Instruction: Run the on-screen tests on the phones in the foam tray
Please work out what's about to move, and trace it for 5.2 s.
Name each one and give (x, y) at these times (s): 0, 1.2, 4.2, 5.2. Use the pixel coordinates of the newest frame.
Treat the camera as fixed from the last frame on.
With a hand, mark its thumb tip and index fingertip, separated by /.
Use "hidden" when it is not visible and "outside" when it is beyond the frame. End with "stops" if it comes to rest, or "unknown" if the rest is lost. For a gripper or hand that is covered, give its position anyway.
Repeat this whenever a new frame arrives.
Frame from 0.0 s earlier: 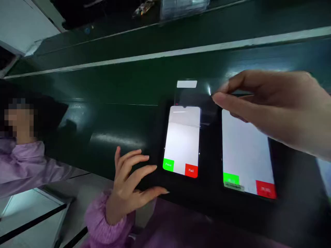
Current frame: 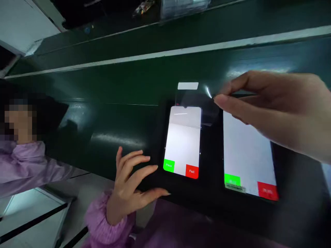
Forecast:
left hand: (165, 183)/(156, 167) (203, 201)/(208, 171) (179, 148)/(170, 126) unknown
right hand: (211, 102)/(216, 104) outside unknown

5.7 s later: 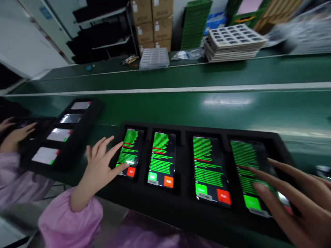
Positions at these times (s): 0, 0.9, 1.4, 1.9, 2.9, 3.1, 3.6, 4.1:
black smartphone: (130, 152) (133, 147) (132, 149) (128, 149) (134, 150) (137, 149) (129, 150) (129, 150)
black smartphone: (162, 159) (162, 159) (162, 159) (159, 153) (162, 148) (170, 149) outside outside
left hand: (124, 161)/(122, 145) (140, 146)/(134, 138) (141, 150)/(133, 139) (138, 146)/(124, 129) (140, 146)/(134, 124) (142, 146)/(133, 123) (123, 158)/(128, 148) (130, 150)/(134, 142)
right hand: (251, 188)/(245, 171) (166, 168)/(176, 155) (163, 166)/(168, 151) (159, 163)/(165, 143) (165, 161)/(173, 142) (165, 161)/(171, 143) (161, 174)/(159, 164) (168, 161)/(174, 153)

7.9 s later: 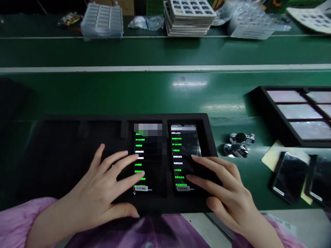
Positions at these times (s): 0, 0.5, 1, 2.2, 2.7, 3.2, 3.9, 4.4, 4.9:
left hand: (135, 203)/(143, 172) (130, 183)/(127, 149) (133, 197)/(125, 160) (149, 218)/(144, 176) (147, 208)/(144, 176) (146, 216)/(144, 176) (135, 210)/(131, 171) (148, 209)/(142, 165) (141, 211)/(132, 168)
right hand: (204, 194)/(187, 174) (201, 188)/(189, 167) unknown

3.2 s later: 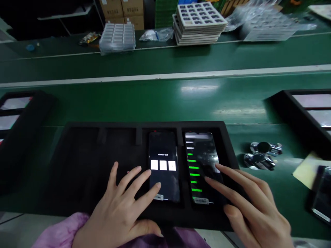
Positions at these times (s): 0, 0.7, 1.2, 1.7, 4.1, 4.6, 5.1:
black foam tray: (141, 171) (141, 171) (141, 171) (141, 171) (134, 161) (131, 143) (138, 97)
left hand: (161, 228)/(158, 185) (151, 221)/(147, 179) (163, 221)/(156, 173) (156, 222)/(147, 175) outside/(50, 145) (54, 144)/(64, 131) (86, 91)/(86, 90)
right hand: (201, 194)/(198, 169) (242, 222)/(218, 200) (224, 201)/(210, 179) (247, 211)/(229, 191) unknown

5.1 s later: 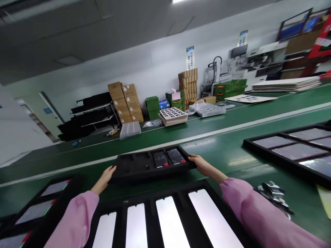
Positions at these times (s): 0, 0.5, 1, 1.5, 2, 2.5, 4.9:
black foam tray: (151, 164) (157, 164) (158, 164) (162, 166) (152, 188) (150, 226) (153, 188)
left hand: (114, 165)/(112, 164) (144, 176)/(144, 172) (156, 171)/(159, 166) (163, 177)/(161, 170) (143, 216)/(141, 208) outside/(161, 242) (99, 196)/(100, 192)
right hand: (185, 154)/(183, 154) (182, 156)/(180, 155) (184, 150)/(184, 157) (195, 157)/(197, 158) (207, 179)/(208, 177) outside/(202, 232) (215, 219)/(199, 194)

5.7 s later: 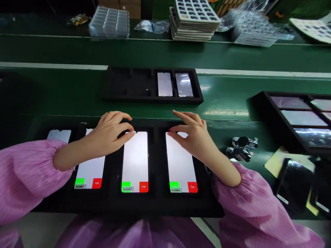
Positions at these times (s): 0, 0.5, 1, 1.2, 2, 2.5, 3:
clear screen film with label: (182, 162) (182, 162) (182, 162) (181, 164) (179, 137) (172, 142) (162, 148)
clear screen film with label: (136, 162) (136, 162) (155, 186) (134, 165) (134, 165) (134, 165) (108, 194)
left hand: (133, 131)/(131, 132) (173, 222)/(176, 221) (141, 159)/(151, 168) (132, 146)/(142, 146) (125, 136)/(122, 136) (122, 173)/(123, 179) (63, 191)/(85, 197)

